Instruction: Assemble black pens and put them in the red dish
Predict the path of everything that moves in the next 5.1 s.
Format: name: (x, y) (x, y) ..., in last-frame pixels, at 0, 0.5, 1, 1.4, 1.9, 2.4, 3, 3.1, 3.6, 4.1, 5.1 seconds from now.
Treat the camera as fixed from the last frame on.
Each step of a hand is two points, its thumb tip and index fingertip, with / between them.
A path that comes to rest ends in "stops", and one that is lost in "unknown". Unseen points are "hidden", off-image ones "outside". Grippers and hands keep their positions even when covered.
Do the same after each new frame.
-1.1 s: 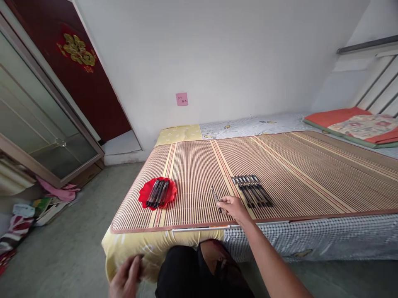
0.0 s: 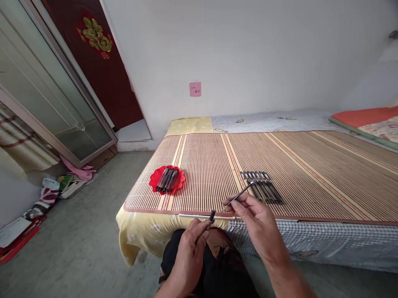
black pen barrel: (206, 227) (211, 231) (214, 229) (218, 228) (223, 235) (222, 232) (221, 232) (221, 232) (223, 237) (219, 235) (206, 221)
thin black pen refill: (239, 195) (238, 199) (217, 202) (221, 210) hidden hidden hidden hidden hidden hidden hidden
black pen cap: (243, 175) (243, 175) (243, 175) (243, 175) (243, 175) (243, 175) (243, 175) (243, 175) (243, 175) (243, 175) (230, 180)
left hand: (209, 231)/(214, 222) (213, 231)/(221, 227) unknown
right hand: (232, 200)/(226, 199) (234, 203)/(227, 202) (228, 205)/(219, 199) (229, 203)/(219, 200) (226, 208)/(225, 214) (227, 207)/(222, 212) (226, 208)/(222, 211) (226, 206)/(222, 210) (220, 210)/(219, 216) (217, 211)/(214, 216) (231, 183)/(230, 182)

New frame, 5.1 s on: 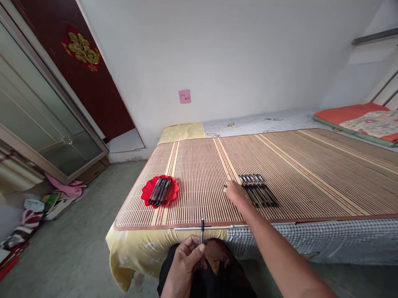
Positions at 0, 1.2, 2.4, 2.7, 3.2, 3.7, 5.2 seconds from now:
black pen barrel: (202, 236) (208, 246) (157, 189) stops
black pen cap: (226, 186) (211, 227) (159, 183) (159, 183) (159, 183) (159, 182) hidden
left hand: (205, 243)/(204, 248) (211, 253)/(213, 258) (158, 192)/(161, 193) (159, 190)/(159, 190) (161, 192)/(160, 190) (160, 198)/(161, 200) (200, 259)/(195, 270)
right hand: (227, 189)/(226, 188) (210, 225)/(208, 219) (208, 257)/(203, 256) (208, 257)/(204, 259) (209, 256)/(203, 258) (209, 256)/(204, 257) (246, 204)/(247, 195)

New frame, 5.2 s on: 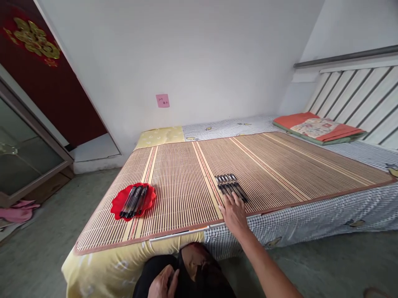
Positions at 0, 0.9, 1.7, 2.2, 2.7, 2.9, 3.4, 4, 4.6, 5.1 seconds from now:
black pen barrel: (223, 194) (223, 194) (223, 194) (223, 194) (223, 194) (223, 194) (223, 194) (211, 193) (203, 245) (203, 249)
thin black pen refill: hidden (222, 191) (210, 196) (209, 201) (203, 220) (208, 225) (222, 225) (242, 229) (237, 219) (236, 223)
left hand: (178, 271)/(174, 284) (178, 271)/(174, 284) (178, 270)/(175, 284) (189, 239)/(192, 238) (205, 232)/(202, 240) (209, 237)/(204, 247) (217, 231)/(214, 236) (210, 203)/(209, 203) (201, 251)/(202, 254) (200, 258)/(202, 258)
right hand: (221, 205)/(222, 196) (217, 202)/(219, 195) (216, 201)/(213, 198) (208, 206)/(207, 206) (208, 212)/(203, 213) (213, 207)/(206, 208) (228, 208)/(225, 213) (253, 212)/(248, 214) (258, 206)/(254, 207) (259, 211)/(254, 211)

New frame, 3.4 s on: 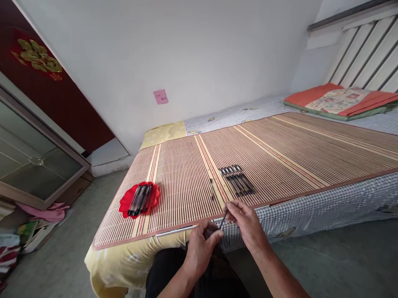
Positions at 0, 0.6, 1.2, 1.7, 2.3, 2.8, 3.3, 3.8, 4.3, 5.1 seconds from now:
black pen barrel: (212, 189) (212, 187) (202, 240) (201, 243) (208, 246) (208, 249) (211, 255) (212, 250) (210, 254) (207, 250)
thin black pen refill: (223, 220) (245, 223) (234, 215) (231, 221) (215, 233) hidden hidden hidden hidden hidden
left hand: (218, 226)/(215, 231) (212, 197)/(212, 197) (198, 249)/(201, 251) (195, 256)/(200, 255) (200, 258)/(206, 262) (202, 261)/(210, 266) (210, 275)/(210, 273) (211, 274)/(210, 272) (210, 274)/(209, 271) (213, 273)/(206, 269)
right hand: (227, 203)/(225, 207) (255, 206)/(252, 207) (255, 202)/(251, 202) (254, 208)/(250, 207) (220, 224)/(214, 219) (210, 222)/(204, 222) (209, 223)/(207, 226) (211, 219)/(207, 222) (210, 222)/(204, 223) (199, 229)/(199, 234)

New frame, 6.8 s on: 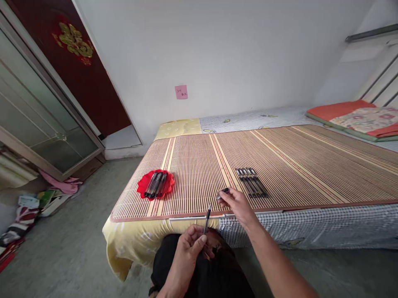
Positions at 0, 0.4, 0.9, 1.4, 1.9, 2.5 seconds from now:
black pen barrel: (206, 225) (210, 224) (209, 223) (212, 227) (169, 206) (152, 182)
black pen cap: (224, 192) (221, 203) (216, 210) (212, 218) (167, 197) (154, 176)
left hand: (210, 234)/(208, 237) (213, 236)/(212, 237) (210, 234)/(215, 241) (210, 238)/(215, 244) (170, 211)/(172, 212) (153, 184)/(153, 185)
right hand: (218, 191)/(217, 194) (213, 200)/(216, 205) (215, 201)/(210, 208) (212, 206)/(210, 209) (202, 226)/(199, 224) (198, 243)/(194, 246)

